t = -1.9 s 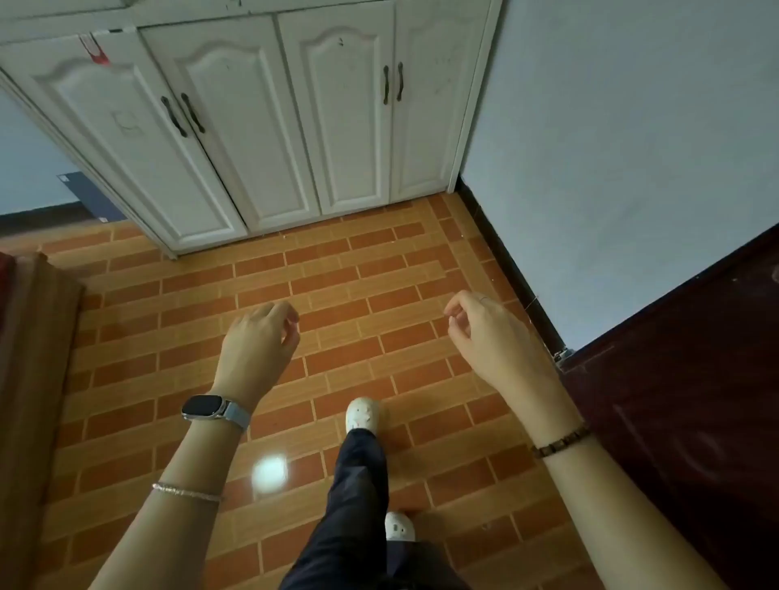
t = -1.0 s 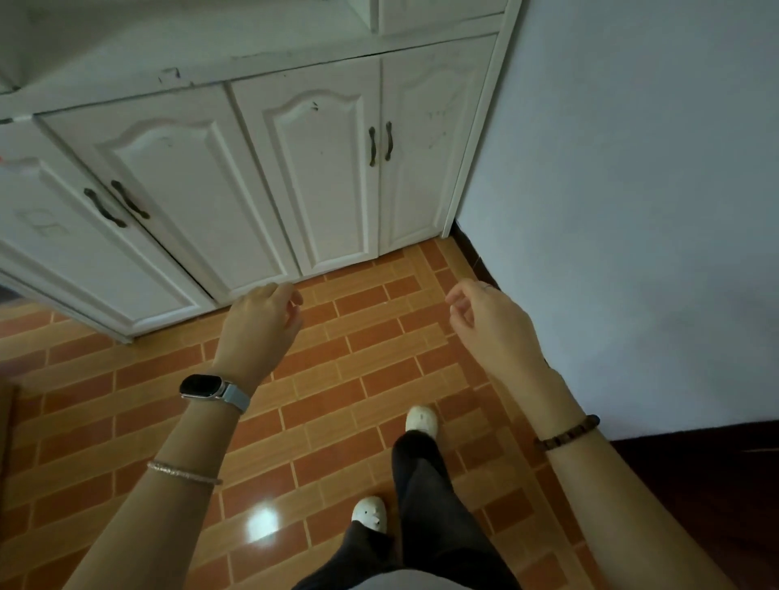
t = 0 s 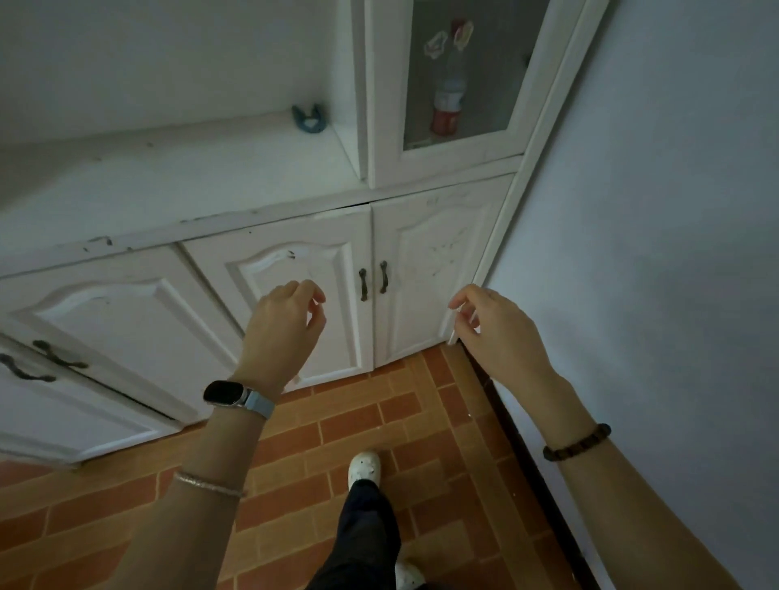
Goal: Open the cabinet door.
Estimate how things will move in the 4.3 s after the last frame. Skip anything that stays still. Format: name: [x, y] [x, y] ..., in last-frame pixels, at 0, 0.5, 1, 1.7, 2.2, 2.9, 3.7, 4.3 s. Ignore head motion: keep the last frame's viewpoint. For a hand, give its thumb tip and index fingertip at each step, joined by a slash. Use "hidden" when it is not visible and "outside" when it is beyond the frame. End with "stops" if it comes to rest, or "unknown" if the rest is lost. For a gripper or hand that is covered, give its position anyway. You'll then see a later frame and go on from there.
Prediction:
white glass-paneled cabinet door: [472, 75] [472, 75] [472, 75] outside outside outside outside outside
left hand: [316, 305]/[320, 301] [343, 76]/[348, 73] outside outside outside outside outside outside
right hand: [458, 315]/[452, 308] [459, 84]/[453, 77] outside outside outside outside outside outside

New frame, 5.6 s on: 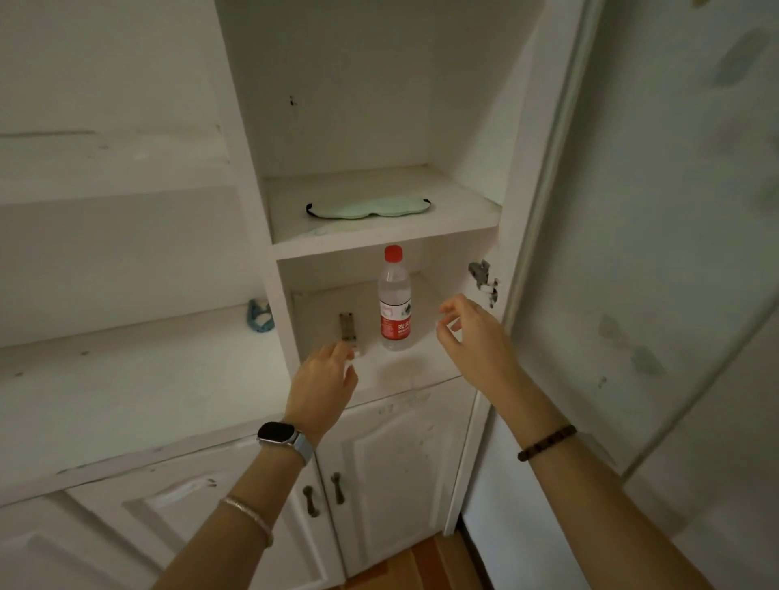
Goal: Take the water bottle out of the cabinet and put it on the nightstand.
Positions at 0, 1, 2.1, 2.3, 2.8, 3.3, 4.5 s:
water bottle with red cap: [394, 302] [393, 305] [384, 331] [369, 334] [271, 504] outside hidden
left hand: [352, 364]/[352, 356] [400, 340]/[380, 309] [386, 392]/[370, 344] [376, 401]/[355, 348] [310, 582]/[258, 524] outside unknown
right hand: [439, 321]/[440, 311] [384, 270]/[392, 259] [367, 283]/[380, 270] [349, 284]/[363, 269] [216, 476]/[235, 428] unknown

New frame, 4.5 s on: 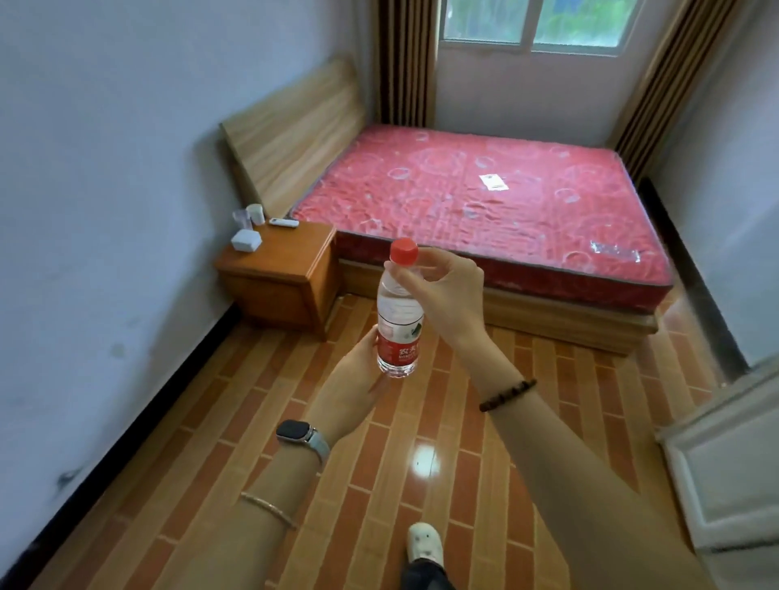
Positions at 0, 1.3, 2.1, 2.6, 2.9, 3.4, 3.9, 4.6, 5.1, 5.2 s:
water bottle with red cap: [399, 314] [329, 177] [298, 158] [259, 173] [241, 183] [230, 225] [233, 239] [230, 240] [217, 237] [218, 238]
left hand: [398, 365]/[389, 319] [330, 194]/[321, 175] [308, 167]/[295, 156] [265, 174]/[253, 168] [244, 177]/[233, 173] [232, 218]/[222, 214] [238, 221]/[224, 223] [237, 224]/[222, 221] [226, 225]/[212, 222] [226, 225]/[212, 223]
right hand: [389, 262]/[400, 255] [315, 129]/[320, 128] [286, 112]/[286, 112] [243, 131]/[246, 132] [227, 149]/[227, 148] [218, 201]/[216, 198] [225, 218]/[221, 215] [228, 223]/[221, 218] [216, 220]/[210, 213] [216, 220]/[210, 214]

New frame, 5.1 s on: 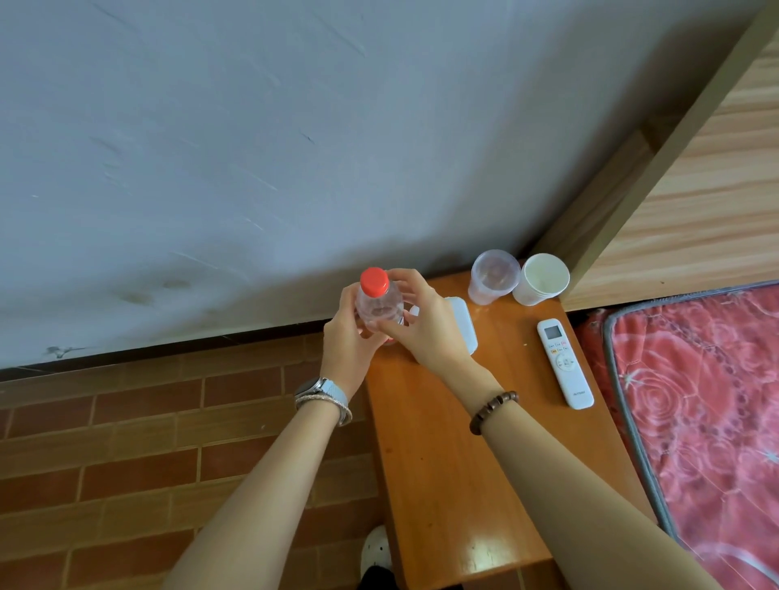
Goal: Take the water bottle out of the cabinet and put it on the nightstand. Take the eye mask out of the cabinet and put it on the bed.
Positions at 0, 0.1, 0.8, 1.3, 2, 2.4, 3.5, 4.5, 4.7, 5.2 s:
left hand: [397, 324]/[376, 290] [396, 324]/[374, 291] [325, 385]/[330, 357] [258, 541]/[279, 494] outside unknown
right hand: [369, 315]/[386, 273] [369, 316]/[386, 275] [463, 357]/[457, 325] outside/[556, 534] unknown

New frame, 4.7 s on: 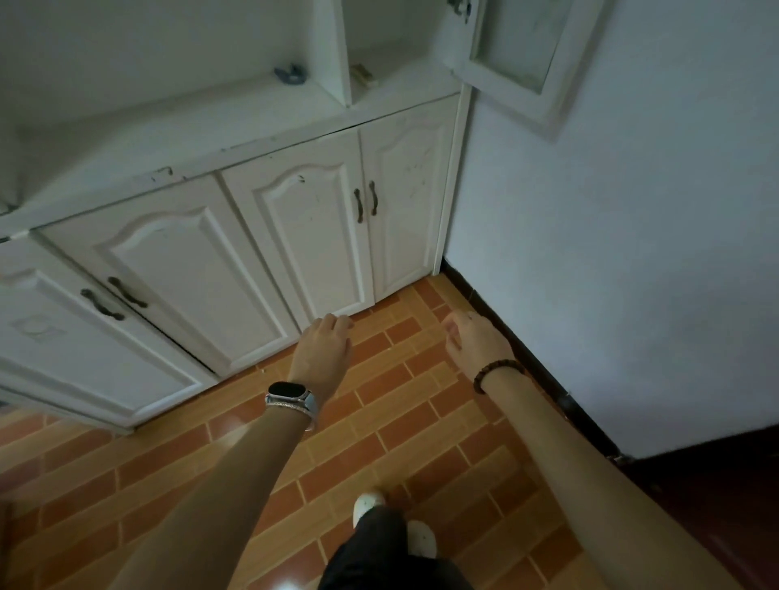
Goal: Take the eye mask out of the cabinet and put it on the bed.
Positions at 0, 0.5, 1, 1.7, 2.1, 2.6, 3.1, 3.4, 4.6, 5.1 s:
green cloud-shaped eye mask: hidden hidden outside outside outside outside outside outside [360, 156] [297, 295]
left hand: [345, 335]/[349, 324] [390, 220]/[392, 213] [395, 100]/[400, 94] outside outside outside outside outside [349, 165]/[339, 167] [290, 320]/[279, 327]
right hand: [450, 335]/[445, 325] [474, 226]/[470, 221] [473, 90]/[467, 84] outside outside outside outside outside [379, 125]/[375, 124] [309, 254]/[305, 253]

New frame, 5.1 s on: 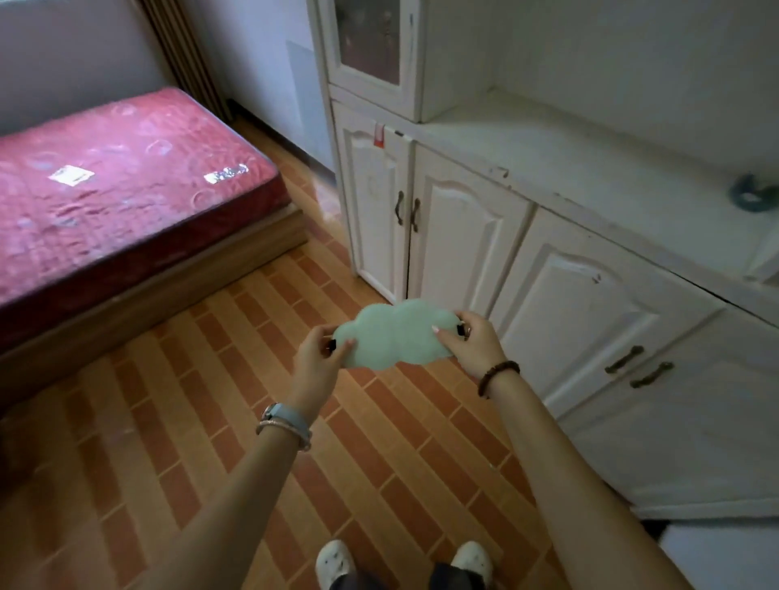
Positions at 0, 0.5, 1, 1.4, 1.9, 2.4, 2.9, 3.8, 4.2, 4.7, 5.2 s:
green cloud-shaped eye mask: [397, 335] [211, 350] [94, 353] [45, 337] outside outside outside outside outside outside outside
left hand: [352, 337]/[346, 330] [151, 367]/[148, 361] [30, 382]/[24, 380] outside outside outside outside outside outside outside outside
right hand: [435, 326]/[442, 324] [239, 331]/[247, 324] [121, 321]/[129, 314] [61, 300]/[64, 293] outside outside outside outside outside outside outside

